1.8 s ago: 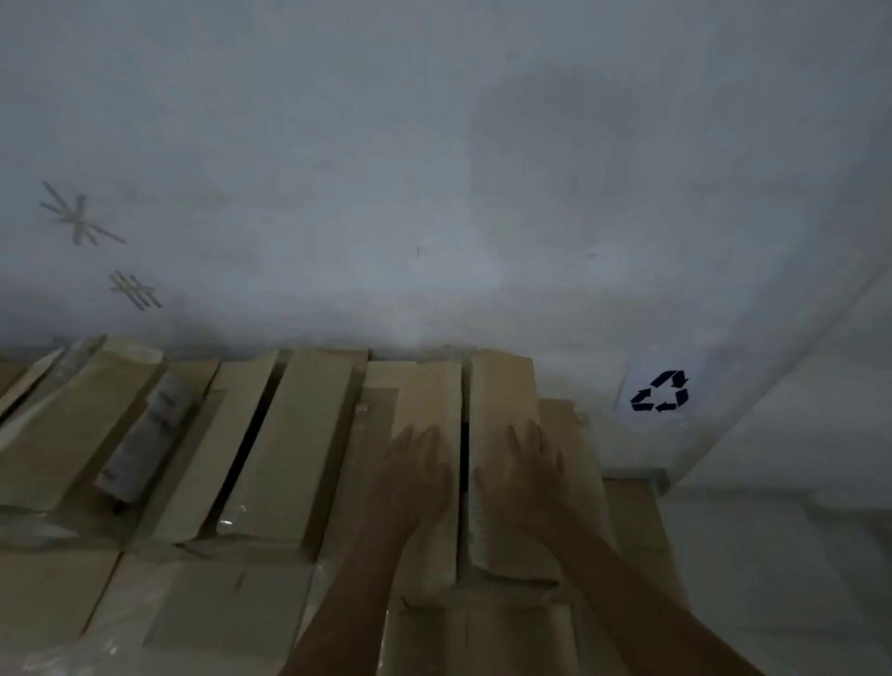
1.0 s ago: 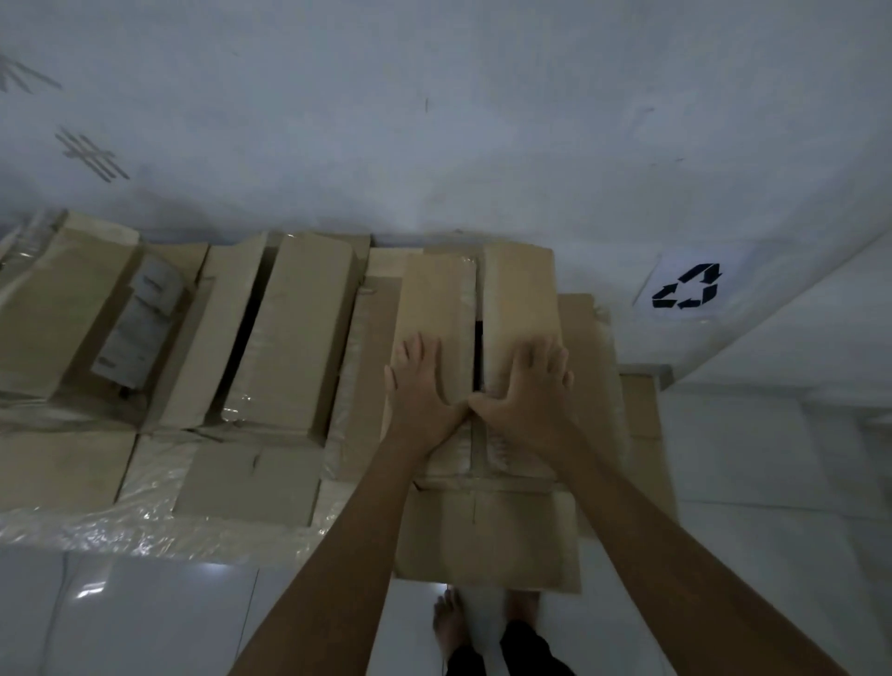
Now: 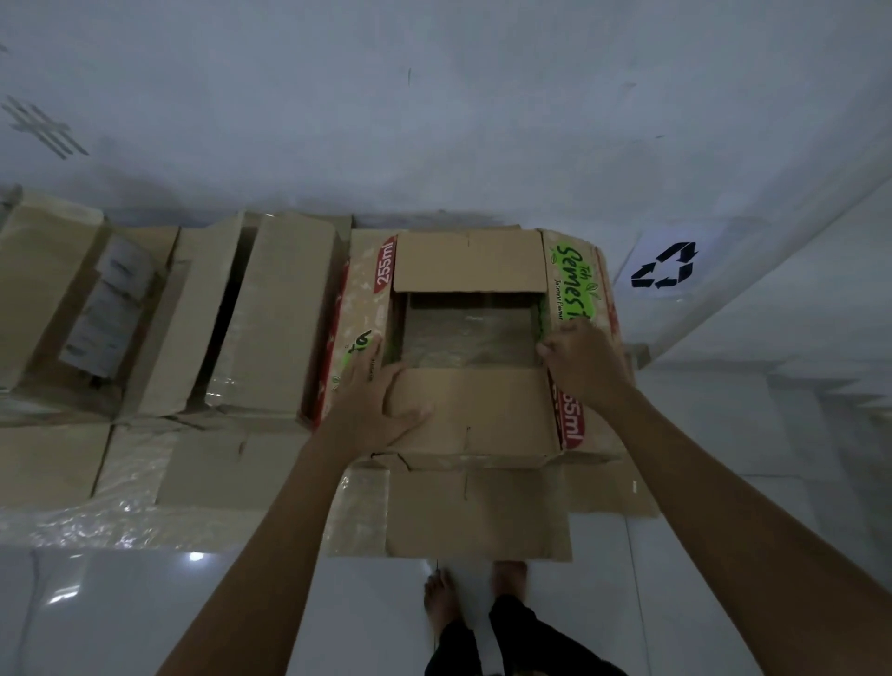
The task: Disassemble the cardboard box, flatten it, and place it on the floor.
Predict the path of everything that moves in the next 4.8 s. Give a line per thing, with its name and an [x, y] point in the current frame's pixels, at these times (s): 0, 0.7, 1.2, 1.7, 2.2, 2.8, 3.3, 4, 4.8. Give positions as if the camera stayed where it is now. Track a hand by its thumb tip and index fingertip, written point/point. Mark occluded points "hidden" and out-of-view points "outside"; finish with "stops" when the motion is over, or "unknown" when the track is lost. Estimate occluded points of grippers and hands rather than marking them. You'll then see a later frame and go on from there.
brown box with red and green Semesta print inside: [470, 355] [473, 353] [488, 355] [491, 364] [479, 361] [545, 331] [526, 355] [544, 393] [560, 397]
left hand: [431, 410]/[409, 366] [378, 405]/[366, 375] [331, 372]/[295, 361] [369, 389]/[353, 383] [404, 411]/[281, 392] [476, 366]/[486, 326] [498, 404]/[486, 359] [481, 377]/[448, 368] [460, 365]/[458, 357]
right hand: [540, 346]/[544, 351] [518, 251]/[479, 235] [626, 274]/[621, 255] [550, 299]/[519, 309] [437, 269]/[538, 267] [580, 262]/[560, 261] [565, 378]/[562, 345] [624, 401]/[620, 372] [691, 414]/[683, 402]

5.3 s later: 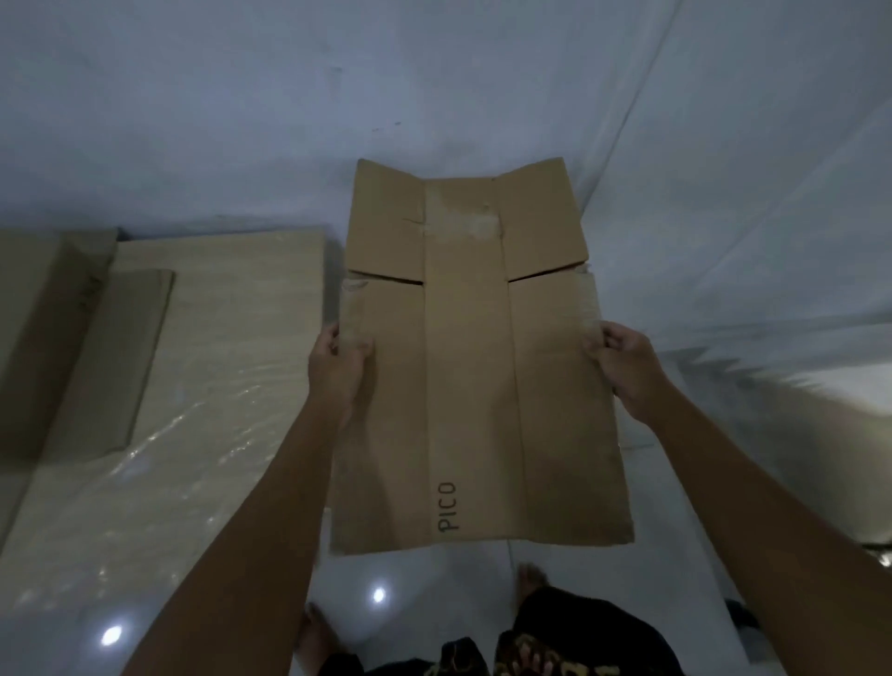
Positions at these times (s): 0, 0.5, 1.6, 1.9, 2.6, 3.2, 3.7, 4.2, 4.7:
brown box with red and green Semesta print inside: [474, 362] [494, 428] [478, 436] [477, 423] [477, 423] [477, 423] hidden hidden hidden
brown box with yellow Panther print inside: [56, 348] [56, 348] [56, 348] [56, 348] [56, 348] [56, 348] [56, 348] [112, 368] [122, 362]
left hand: [365, 337]/[349, 320] [405, 399]/[408, 395] [442, 450]/[422, 433] [464, 452]/[451, 431] [262, 567]/[231, 511] outside outside outside outside
right hand: [583, 343]/[573, 331] [564, 390]/[562, 396] [518, 439]/[534, 430] [510, 446]/[512, 423] [335, 541]/[344, 509] outside outside outside outside

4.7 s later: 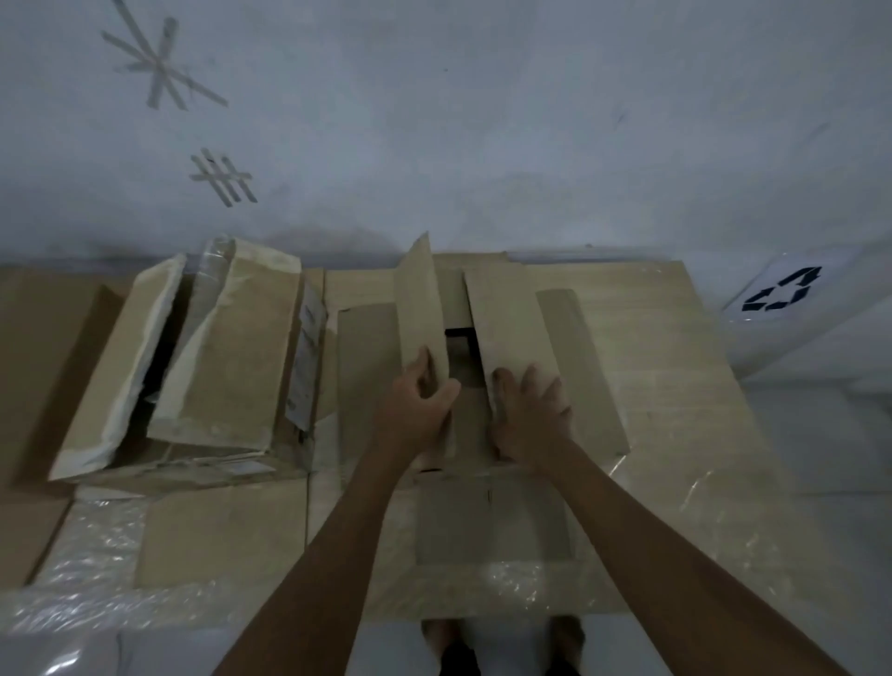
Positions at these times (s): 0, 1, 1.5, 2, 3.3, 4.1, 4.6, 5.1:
brown box with yellow Panther print inside: [471, 376] [482, 380] [486, 377] [477, 386] [522, 427] [505, 421] stops
left hand: [459, 381]/[421, 350] [470, 439]/[437, 406] [458, 436]/[439, 414] [417, 467]/[400, 458] [454, 509]/[420, 505] [621, 558]/[626, 480] [477, 452]/[461, 431] [446, 405]/[411, 414]
right hand: [493, 414]/[502, 376] [599, 400]/[605, 380] [550, 336]/[553, 296] [529, 312]/[503, 291] [497, 375]/[544, 346] [575, 401]/[560, 365] [576, 411]/[575, 388] [576, 374]/[572, 363]

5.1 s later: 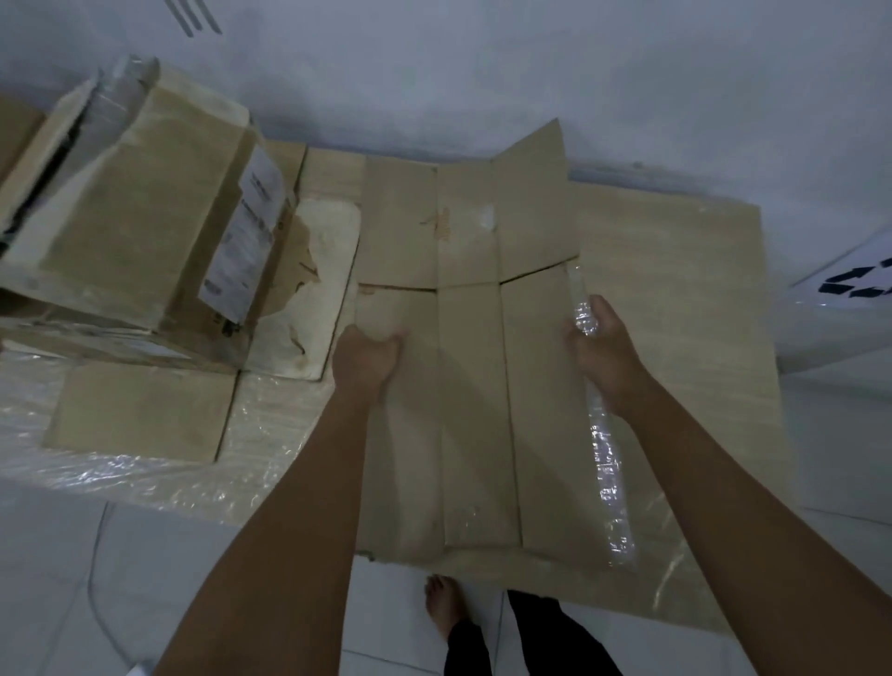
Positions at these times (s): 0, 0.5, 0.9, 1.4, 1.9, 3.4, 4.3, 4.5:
brown box with yellow Panther print inside: [474, 355] [563, 394] outside outside outside [755, 445] stops
left hand: [403, 327]/[366, 331] [432, 367]/[426, 357] [813, 504]/[767, 464] outside [860, 435]/[871, 449] [730, 471]/[718, 448] outside outside
right hand: [562, 320]/[563, 306] [712, 425]/[714, 415] outside outside outside [793, 472]/[787, 459] outside outside

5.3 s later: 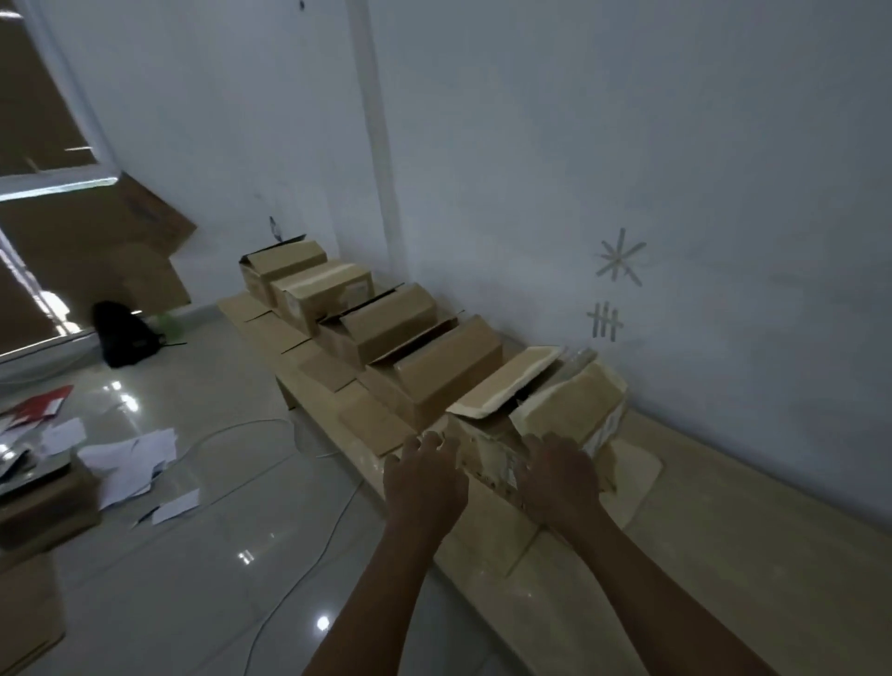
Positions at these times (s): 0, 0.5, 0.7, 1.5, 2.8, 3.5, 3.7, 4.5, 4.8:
torn cardboard box with white shipping labels: [541, 425] [535, 418] [543, 435] [575, 436] [580, 450] [572, 454] [567, 452] [571, 457] [581, 450]
left hand: [462, 466]/[455, 435] [526, 361]/[530, 351] [543, 387]/[536, 367] [530, 342]/[535, 347] [544, 441]/[549, 429] [536, 409]/[530, 387] [531, 402]/[524, 380] [535, 390]/[533, 366] [542, 399]/[557, 401]
right hand: [518, 459]/[527, 447] [547, 357]/[582, 361] [536, 389]/[576, 400] [691, 458]/[718, 459] [634, 422]/[617, 387] [706, 433]/[671, 417] [737, 456]/[692, 442] [665, 441]/[683, 464] [580, 366]/[627, 411]

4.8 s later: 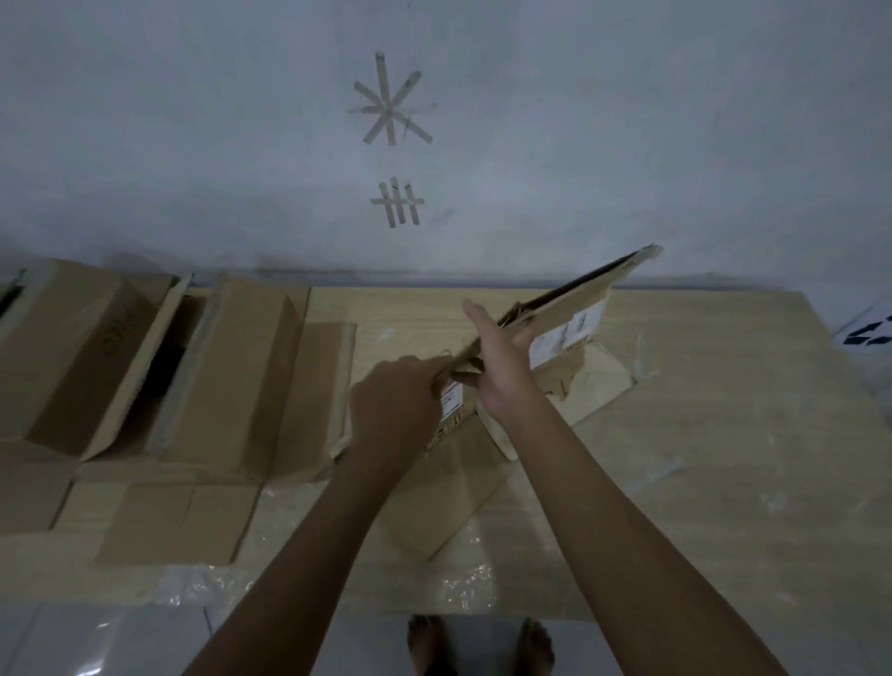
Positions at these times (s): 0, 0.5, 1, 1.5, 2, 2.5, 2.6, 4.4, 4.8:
torn cardboard box with white shipping labels: [481, 383] [474, 357] [560, 407] [555, 431] [550, 441] [786, 491] [886, 520] outside [817, 515]
left hand: [433, 369]/[446, 357] [462, 402]/[442, 348] [524, 412]/[516, 392] [496, 394]/[459, 381] [472, 378]/[462, 378] [650, 421]/[639, 396] [721, 439]/[708, 415] [877, 474]/[854, 474] [750, 486]/[734, 489]
right hand: [459, 302]/[513, 318] [511, 329]/[518, 311] [639, 362]/[637, 353] [644, 400]/[648, 385] [664, 458]/[666, 445] outside outside outside [873, 499]/[877, 504]

